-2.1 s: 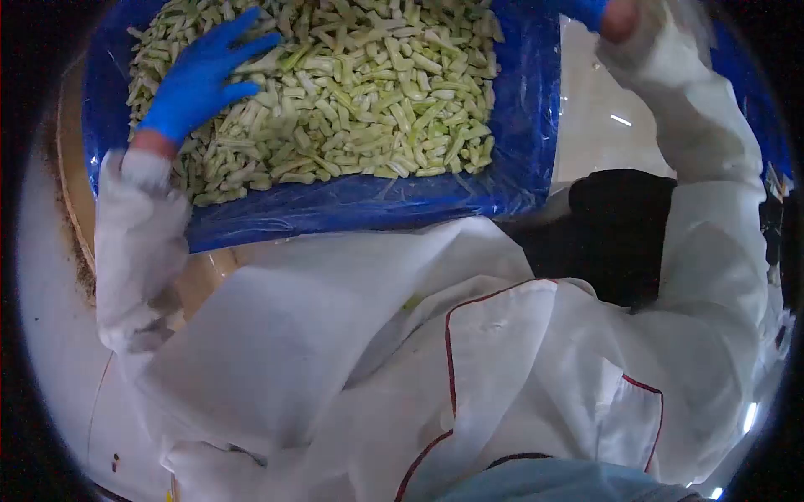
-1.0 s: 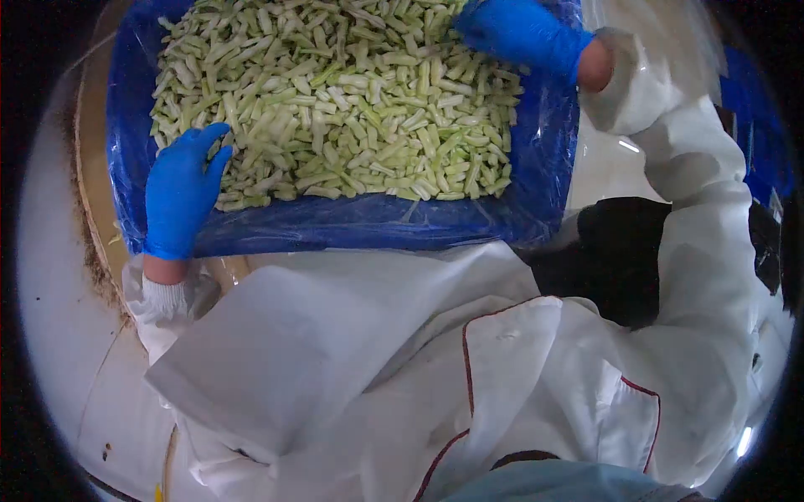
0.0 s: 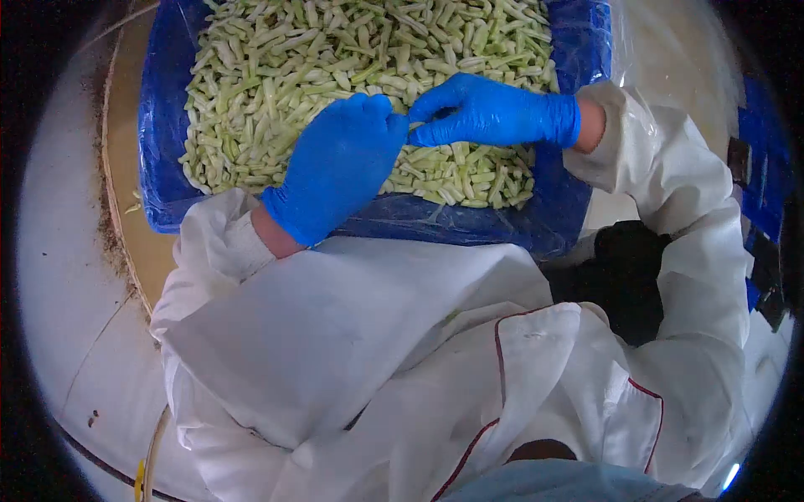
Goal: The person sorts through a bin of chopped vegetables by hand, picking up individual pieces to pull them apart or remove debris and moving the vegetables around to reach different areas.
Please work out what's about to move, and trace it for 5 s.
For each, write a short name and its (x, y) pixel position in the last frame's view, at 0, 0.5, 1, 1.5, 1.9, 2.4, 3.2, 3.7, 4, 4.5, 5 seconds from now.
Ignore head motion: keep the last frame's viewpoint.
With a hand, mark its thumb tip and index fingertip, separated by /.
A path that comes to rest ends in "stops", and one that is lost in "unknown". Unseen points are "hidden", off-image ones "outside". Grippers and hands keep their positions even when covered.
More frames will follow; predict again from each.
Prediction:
small pale green vegetable piece: hidden (414, 138) (436, 117) hidden hidden hidden hidden hidden hidden hidden hidden
short pale vegetable piece: hidden hidden hidden hidden hidden hidden (362, 90) (306, 118) (278, 80) (296, 113) hidden
green vegetable piece: hidden hidden hidden hidden hidden hidden (394, 92) (387, 64) (383, 49) (372, 96) hidden
left hand: (390, 145)/(393, 132) (155, 121)/(170, 114) (137, 240)/(127, 237) (285, 149)/(280, 138) (358, 167)/(340, 159) (238, 89)/(234, 71) (345, 104)/(346, 81) (297, 126)/(315, 115) (278, 95)/(292, 85) (295, 123)/(312, 114) (357, 169)/(349, 123)
right hand: (423, 148)/(409, 135) (426, 151)/(413, 151) (444, 129)/(434, 117) (433, 128)/(410, 113) (357, 164)/(355, 157) (437, 150)/(422, 149) (365, 84)/(369, 99) (399, 130)/(386, 145) (396, 48)/(375, 57) (392, 108)/(366, 105) (399, 146)/(367, 146)

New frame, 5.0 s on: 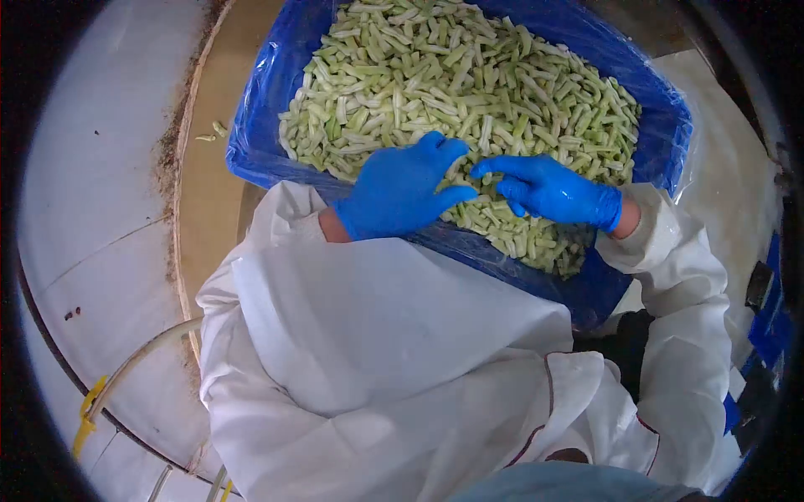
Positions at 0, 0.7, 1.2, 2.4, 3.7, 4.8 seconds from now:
left hand: (465, 200)/(471, 158) (403, 60)/(406, 20) (400, 177)/(410, 145) (435, 177)/(470, 159) (377, 62)/(399, 30) (429, 98)/(438, 54)
right hand: (505, 195)/(477, 184) (428, 68)/(417, 41) (521, 114)/(504, 107) (548, 86)/(540, 72) (560, 108)/(544, 86) (498, 117)/(484, 78)

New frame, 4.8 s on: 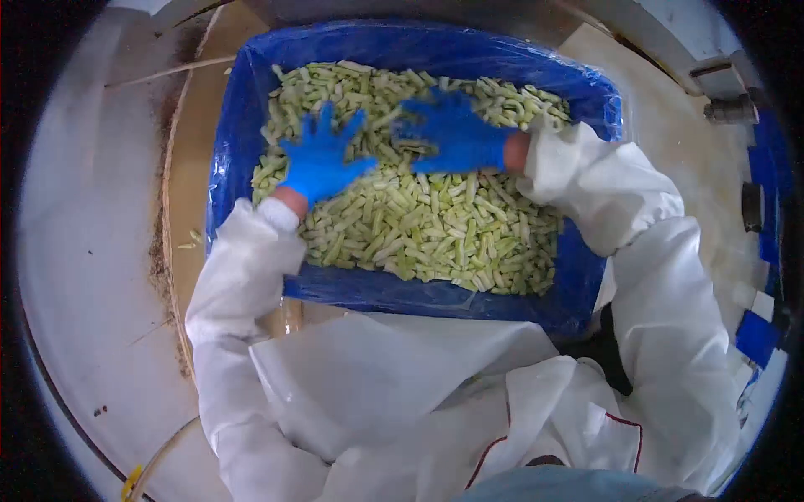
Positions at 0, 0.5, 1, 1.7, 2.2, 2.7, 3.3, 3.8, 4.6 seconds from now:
whitish vegetable piece: hidden hidden hidden hidden (522, 163) (556, 272) hidden hidden hidden
whitish vegetable piece: hidden hidden hidden hidden hidden hidden hidden (509, 182) (494, 201)
left hand: (364, 170)/(361, 126) (433, 188)/(445, 155) (523, 246)/(551, 211) (372, 139)/(378, 115) (495, 167)/(494, 144) (476, 225)/(480, 226) (456, 256)/(448, 248) (457, 228)/(448, 220) (493, 219)/(493, 206)
right hand: (426, 170)/(404, 137) (565, 205)/(538, 178) (603, 250)/(599, 243) (575, 144)/(571, 132) (535, 169)/(535, 153) (567, 278)/(548, 272) (537, 176)/(535, 162) (523, 178)/(514, 164) (587, 163)/(576, 162)

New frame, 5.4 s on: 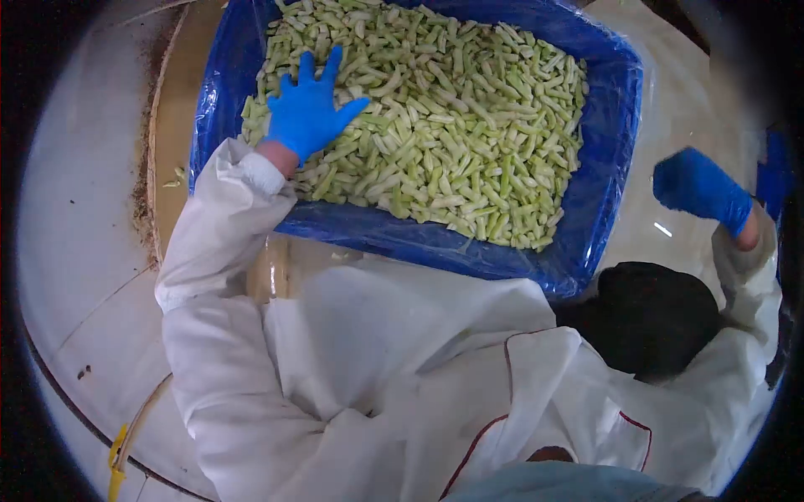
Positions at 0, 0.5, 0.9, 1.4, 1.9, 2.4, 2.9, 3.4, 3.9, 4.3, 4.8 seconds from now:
thin pale green vegetable piece: hidden hidden hidden hidden hidden (396, 108) (394, 126) (365, 103) hidden hidden hidden
left hand: (353, 102)/(340, 55) (450, 222)/(474, 201) (308, 102)/(308, 93) (321, 84)/(318, 80) (401, 127)/(380, 118) (397, 118)/(386, 107) (398, 134)/(399, 121) (373, 120)/(383, 99) (371, 105)/(378, 85) (381, 119)/(378, 95) (376, 135)/(367, 109)
right hand: (670, 193)/(669, 189) (508, 80)/(500, 71) (412, 68)/(400, 58) (406, 81)/(394, 72) (413, 97)/(399, 90) (416, 106)/(406, 93) (411, 127)/(412, 118) (644, 183)/(634, 176) (590, 155)/(585, 144) (392, 108)/(390, 96) (603, 159)/(600, 167)

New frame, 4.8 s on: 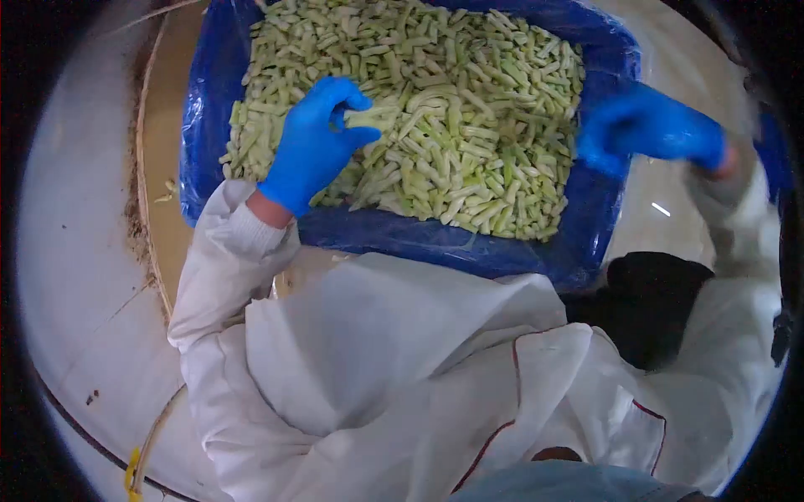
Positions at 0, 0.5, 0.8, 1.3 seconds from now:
long pale green vegetable piece: (363, 119) (415, 129) (454, 172) hidden
left hand: (372, 133)/(361, 106) (423, 141)/(423, 111) (464, 183)/(470, 160) (408, 179)/(416, 154)
right hand: (612, 148)/(609, 157) (668, 146)/(659, 126) (482, 185)/(468, 169) (495, 78)/(478, 64)

